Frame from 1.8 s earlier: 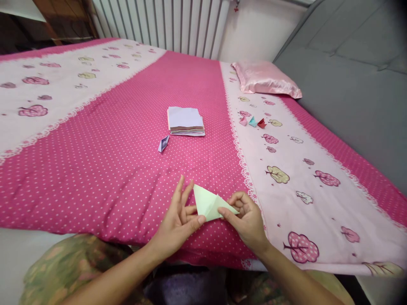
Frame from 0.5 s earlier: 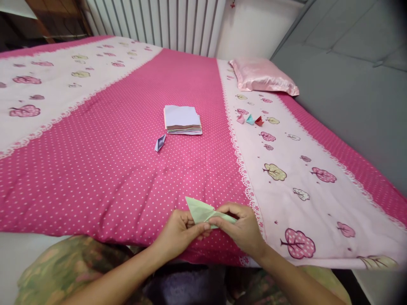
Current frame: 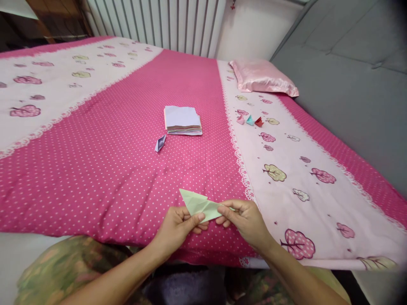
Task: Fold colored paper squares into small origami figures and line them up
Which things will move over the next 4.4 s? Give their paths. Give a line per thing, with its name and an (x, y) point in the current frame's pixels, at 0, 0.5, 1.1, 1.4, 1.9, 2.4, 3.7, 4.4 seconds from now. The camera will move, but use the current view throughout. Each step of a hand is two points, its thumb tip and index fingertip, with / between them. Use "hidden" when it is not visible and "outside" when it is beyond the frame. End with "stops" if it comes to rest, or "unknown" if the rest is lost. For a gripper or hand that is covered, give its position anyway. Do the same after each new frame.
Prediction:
light green origami paper: (200, 206) (203, 209) (213, 213) (213, 213) (209, 215) (210, 220) (213, 214) (206, 212)
left hand: (209, 215)/(209, 220) (208, 218)/(209, 228) (207, 215)/(207, 225) (205, 213)/(205, 225) (203, 206)/(205, 214) (203, 209)/(205, 218) (206, 202)/(202, 200) (209, 211)/(206, 189)
right hand: (217, 206)/(214, 211) (217, 216)/(212, 203) (214, 212)/(214, 215) (214, 211)/(222, 218) (218, 214)/(210, 211) (220, 210)/(213, 207) (207, 216)/(208, 209) (214, 210)/(207, 199)

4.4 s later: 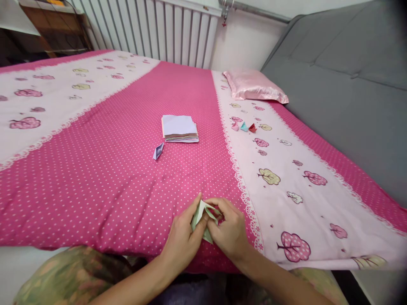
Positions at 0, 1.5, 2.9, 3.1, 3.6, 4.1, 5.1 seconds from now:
left hand: (207, 217)/(204, 195) (189, 209)/(199, 200) (189, 215)/(196, 212) (189, 215)/(196, 212) (192, 219)/(198, 210) stops
right hand: (212, 216)/(204, 205) (219, 211)/(202, 200) (217, 218)/(208, 216) (217, 219)/(210, 216) (215, 223)/(210, 209) (209, 229)/(208, 209) (208, 229)/(207, 208)

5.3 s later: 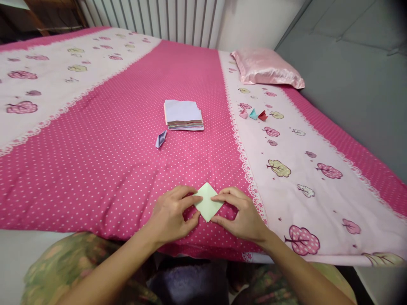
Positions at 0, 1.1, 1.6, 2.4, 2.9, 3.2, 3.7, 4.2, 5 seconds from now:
light green origami paper: (207, 202) (208, 201) (208, 201) (207, 202) (208, 202) (208, 202) (208, 201) (212, 216) (212, 209)
left hand: (197, 212)/(204, 200) (199, 212)/(206, 200) (200, 202)/(204, 199) (196, 194)/(194, 198) (195, 196)/(201, 195) (195, 195)/(201, 194) (194, 196)/(202, 185) (208, 212)/(208, 209) (215, 220)/(217, 220)
right hand: (212, 218)/(212, 198) (214, 215)/(211, 199) (223, 210)/(212, 199) (215, 196)/(222, 203) (222, 199)/(220, 191) (226, 201)/(221, 194) (214, 197)/(214, 197) (213, 207)/(213, 209) (217, 195)/(217, 200)

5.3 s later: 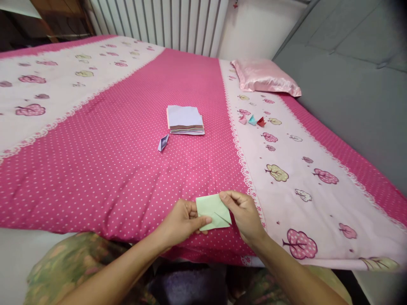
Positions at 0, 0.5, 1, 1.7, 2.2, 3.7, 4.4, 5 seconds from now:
light green origami paper: (213, 212) (213, 204) (215, 211) (209, 206) (209, 205) (208, 207) (208, 205) (211, 213)
left hand: (215, 221)/(214, 226) (217, 218)/(216, 219) (203, 210)/(207, 212) (195, 212)/(204, 208) (198, 214)/(204, 206) (197, 204)/(207, 193) (191, 212)/(205, 191) (203, 217)/(215, 202)
right hand: (220, 193)/(219, 204) (209, 210)/(205, 206) (221, 211)/(214, 209) (223, 222)/(212, 205) (218, 215)/(214, 206) (220, 208)/(209, 194) (220, 212)/(212, 195) (219, 205)/(213, 202)

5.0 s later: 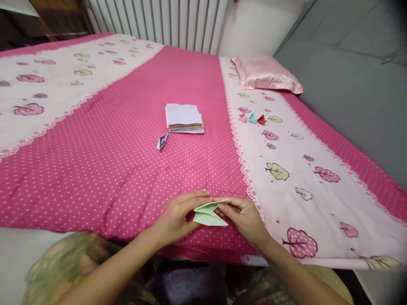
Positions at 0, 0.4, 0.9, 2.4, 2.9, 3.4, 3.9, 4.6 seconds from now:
light green origami paper: (209, 213) (206, 205) (202, 208) (208, 207) (209, 210) (210, 213) (211, 217) (212, 211)
left hand: (201, 216)/(214, 202) (208, 208)/(210, 207) (207, 208)/(209, 211) (216, 221)/(214, 208) (207, 208)/(200, 207) (209, 216)/(202, 215) (209, 215)/(207, 204) (204, 209)/(204, 212)
right hand: (218, 205)/(211, 201) (214, 212)/(215, 198) (214, 215)/(210, 207) (214, 216)/(210, 195) (213, 216)/(210, 200) (212, 218)/(206, 205) (212, 217)/(203, 218) (214, 212)/(211, 206)

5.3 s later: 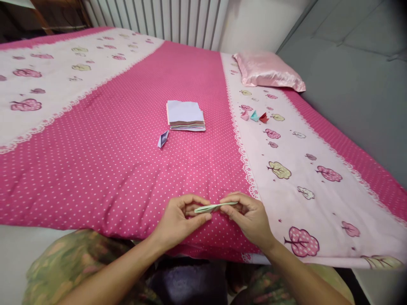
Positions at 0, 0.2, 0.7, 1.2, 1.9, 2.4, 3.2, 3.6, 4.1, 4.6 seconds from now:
light green origami paper: (214, 207) (214, 204) (212, 203) (209, 201) (213, 211) (216, 203) (213, 212) (215, 210) (219, 215) (222, 207)
left hand: (214, 217)/(210, 208) (212, 214)/(210, 205) (217, 222)/(210, 192) (210, 205)/(210, 203) (208, 204)/(210, 202) (215, 214)/(215, 208) (210, 205)/(215, 203) (210, 205)/(216, 200) (218, 213)/(220, 198) (223, 232)/(208, 208)
right hand: (222, 206)/(220, 204) (222, 202)/(222, 200) (219, 200)/(221, 199) (220, 204)/(221, 198) (215, 219)/(216, 210) (219, 210)/(222, 211) (220, 218)/(216, 208) (220, 214)/(218, 204) (217, 210)/(218, 203) (224, 203)/(226, 198)

